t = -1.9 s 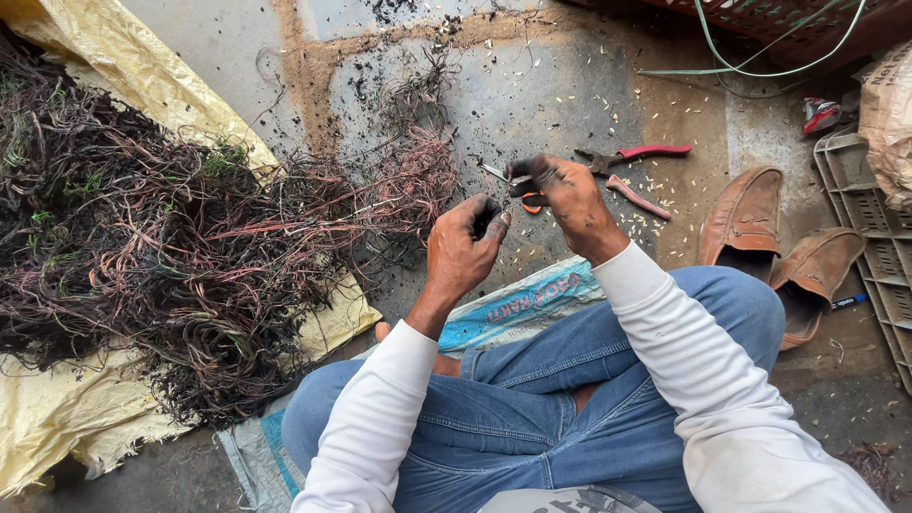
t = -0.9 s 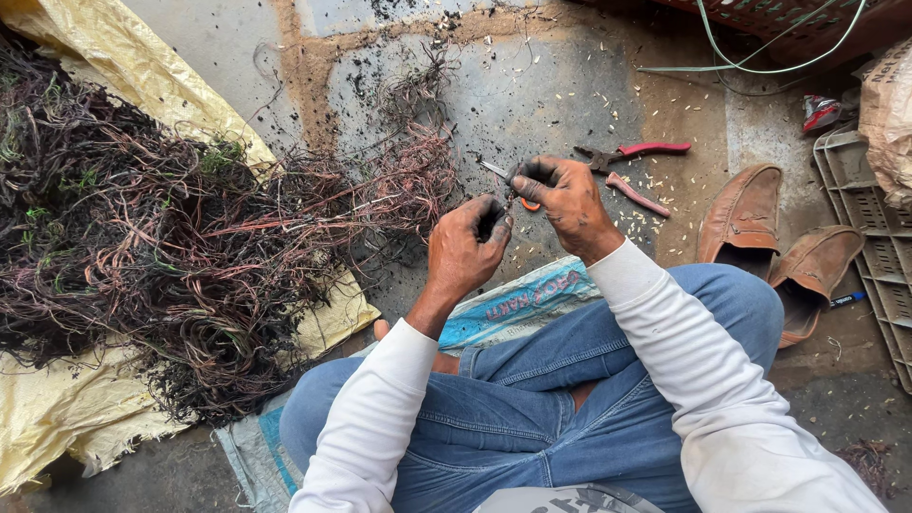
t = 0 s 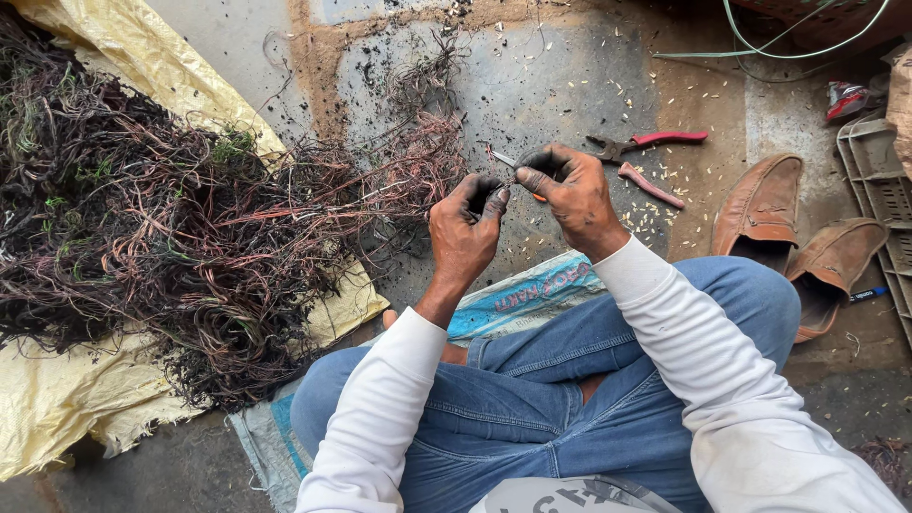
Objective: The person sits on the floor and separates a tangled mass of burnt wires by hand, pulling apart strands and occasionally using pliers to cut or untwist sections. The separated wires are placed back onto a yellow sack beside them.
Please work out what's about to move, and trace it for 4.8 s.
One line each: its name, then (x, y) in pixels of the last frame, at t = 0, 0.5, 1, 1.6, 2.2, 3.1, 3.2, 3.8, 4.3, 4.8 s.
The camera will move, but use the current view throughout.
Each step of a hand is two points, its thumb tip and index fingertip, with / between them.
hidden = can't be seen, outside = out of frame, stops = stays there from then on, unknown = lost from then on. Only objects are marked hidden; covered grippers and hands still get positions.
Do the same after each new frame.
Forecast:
small tangle of burnt wire: (504, 185) (505, 184) (504, 185) (495, 188) (498, 188) (500, 187) (507, 188) (511, 203) (514, 192) (502, 201)
left hand: (503, 191)/(498, 187) (502, 193)/(500, 191) (500, 194)/(495, 193) (496, 193)/(490, 184) (498, 195)/(496, 194) (488, 193)/(488, 186) (495, 196)/(494, 191) (511, 217)/(505, 199) (503, 210)/(499, 195) (495, 206)/(501, 202)
right hand: (521, 176)/(521, 173) (522, 176)/(520, 170) (521, 178)/(523, 172) (532, 157)/(533, 170) (512, 191)/(510, 183) (518, 176)/(516, 181) (516, 180)/(513, 174) (511, 173)/(521, 186) (527, 155)/(532, 173) (507, 189)/(508, 192)

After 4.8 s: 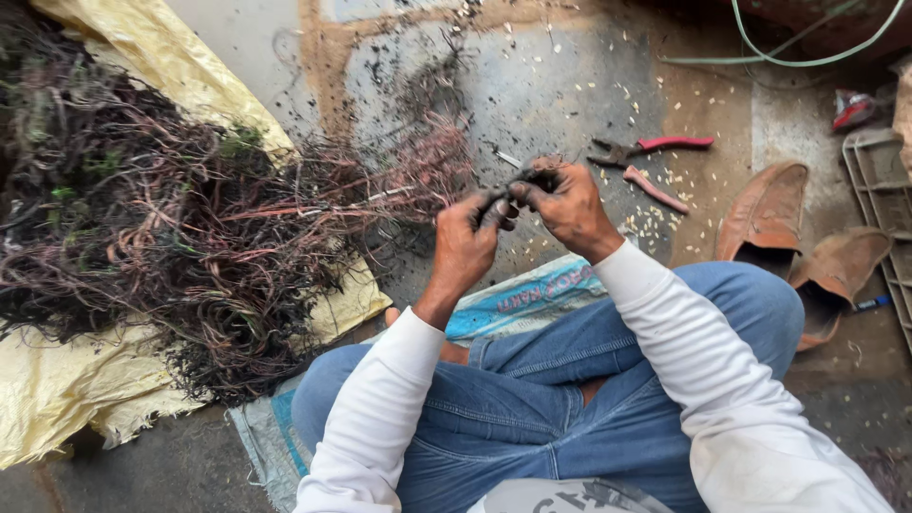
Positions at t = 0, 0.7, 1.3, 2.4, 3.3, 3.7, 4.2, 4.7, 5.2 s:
small tangle of burnt wire: (509, 200) (548, 200) (540, 163) (435, 183) (487, 196) (486, 199) (487, 197) (488, 202) (496, 202)
left hand: (502, 205)/(508, 200) (511, 229)/(514, 205) (466, 201)/(449, 157) (379, 166)/(397, 167) (487, 203)/(484, 184) (480, 204)/(480, 196) (478, 202)/(477, 194) (484, 207)/(478, 203) (489, 206)/(484, 201)
right hand: (514, 188)/(515, 191) (554, 176)/(551, 185) (566, 155)/(561, 146) (485, 202)/(497, 161) (497, 201)/(503, 185) (497, 197)/(499, 191) (496, 197)/(508, 196) (497, 208)/(498, 195) (502, 190)/(514, 196)

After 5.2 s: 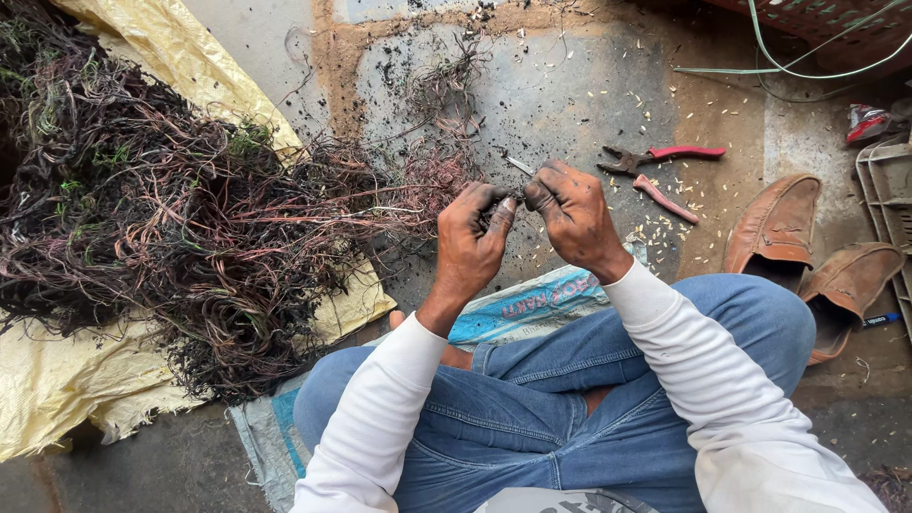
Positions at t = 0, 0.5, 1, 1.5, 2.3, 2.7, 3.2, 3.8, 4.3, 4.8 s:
left hand: (510, 202)/(505, 197) (500, 194)/(500, 219) (504, 201)/(502, 199) (513, 207)/(505, 204) (508, 206)/(506, 200) (514, 210)/(508, 199) (511, 208)/(507, 197) (505, 203)/(507, 199) stops
right hand: (524, 186)/(535, 194) (519, 199)/(524, 190) (516, 207)/(523, 191) (522, 195)/(530, 197) (520, 202)/(521, 194) (527, 200)/(530, 198) (530, 193)/(533, 204) (515, 216)/(520, 204) (515, 213)/(521, 199) (518, 209)/(522, 203)

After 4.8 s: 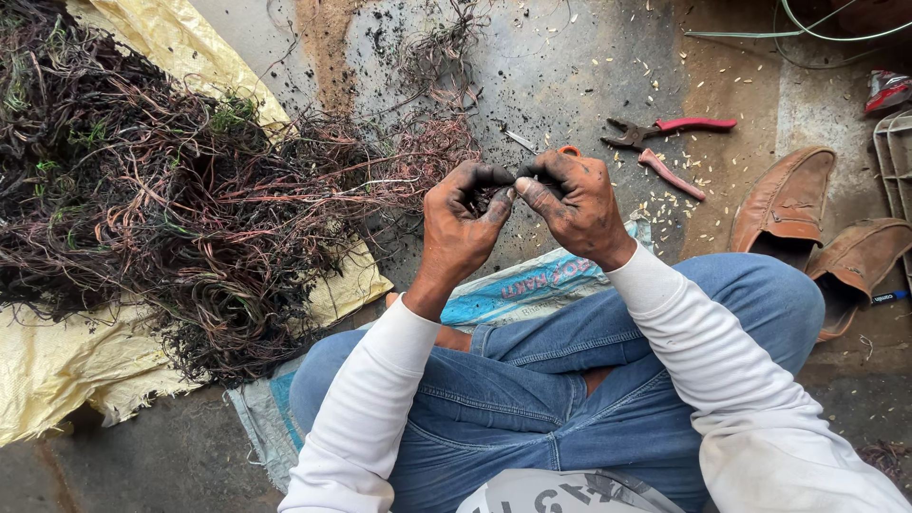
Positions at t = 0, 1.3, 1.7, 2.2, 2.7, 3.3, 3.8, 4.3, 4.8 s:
left hand: (513, 194)/(509, 182) (502, 178)/(495, 181) (510, 184)/(508, 186) (511, 189)/(510, 178) (506, 190)/(504, 183) (503, 191)/(504, 179) (500, 204)/(498, 186) (497, 193)/(502, 184) (507, 198)/(504, 186)
right hand: (521, 185)/(525, 178) (527, 180)/(524, 177) (522, 182)/(526, 173) (519, 188)/(527, 170) (519, 181)/(526, 169) (515, 189)/(515, 172) (513, 195)/(514, 176) (516, 191)/(515, 178) (510, 202)/(507, 172)

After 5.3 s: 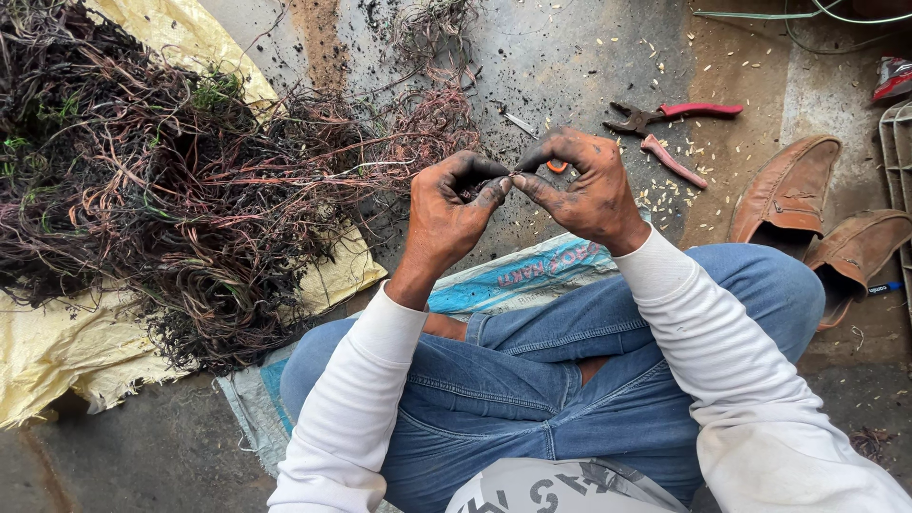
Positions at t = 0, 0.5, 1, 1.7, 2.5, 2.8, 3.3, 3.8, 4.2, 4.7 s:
small tangle of burnt wire: (510, 174) (515, 176) (504, 166) (500, 163) (503, 170) (504, 173) (502, 177) (513, 165) (517, 155) (522, 157)
left hand: (506, 183)/(504, 175) (511, 184)/(505, 174) (496, 172)/(495, 173) (497, 169)/(485, 151) (504, 181)/(498, 166) (498, 175)/(501, 165) (493, 178)/(498, 171) (496, 187)/(470, 173) (486, 167)/(481, 172) (489, 172)/(491, 143)
right hand: (517, 182)/(525, 167) (528, 162)/(520, 162) (518, 179)/(512, 155) (519, 173)/(516, 167) (513, 178)/(513, 169) (513, 181)/(512, 173) (510, 182)/(513, 174) (534, 162)/(523, 172) (550, 151)/(532, 138) (555, 156)/(549, 141)

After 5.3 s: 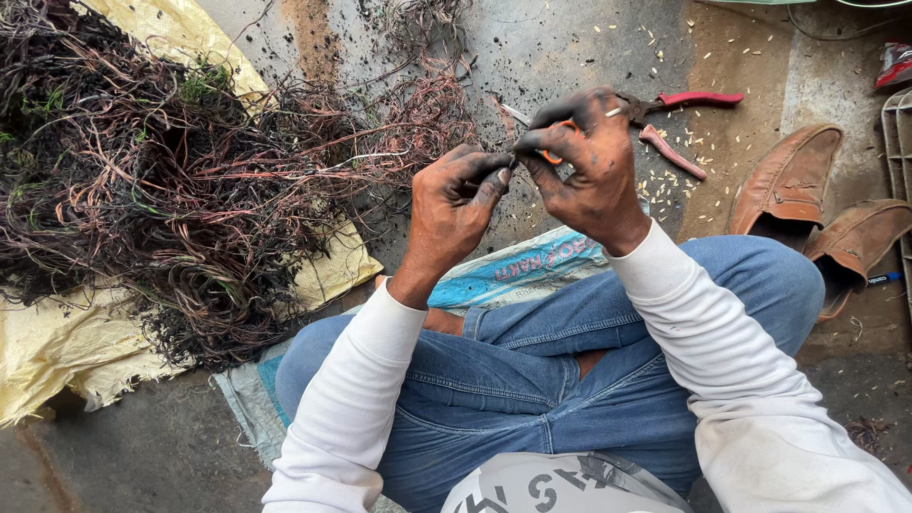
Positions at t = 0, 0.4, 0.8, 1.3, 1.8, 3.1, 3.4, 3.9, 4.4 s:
left hand: (507, 172)/(511, 159) (506, 177)/(508, 160) (504, 180)/(511, 163) (506, 173)/(503, 162) (503, 178)/(499, 169) stops
right hand: (522, 156)/(526, 144) (509, 175)/(516, 154) (520, 154)/(528, 139) (516, 175)/(523, 157) (522, 160)/(520, 131) (517, 174)/(521, 153) (516, 172)/(528, 150) (521, 177)/(527, 162) (531, 165)/(521, 153)

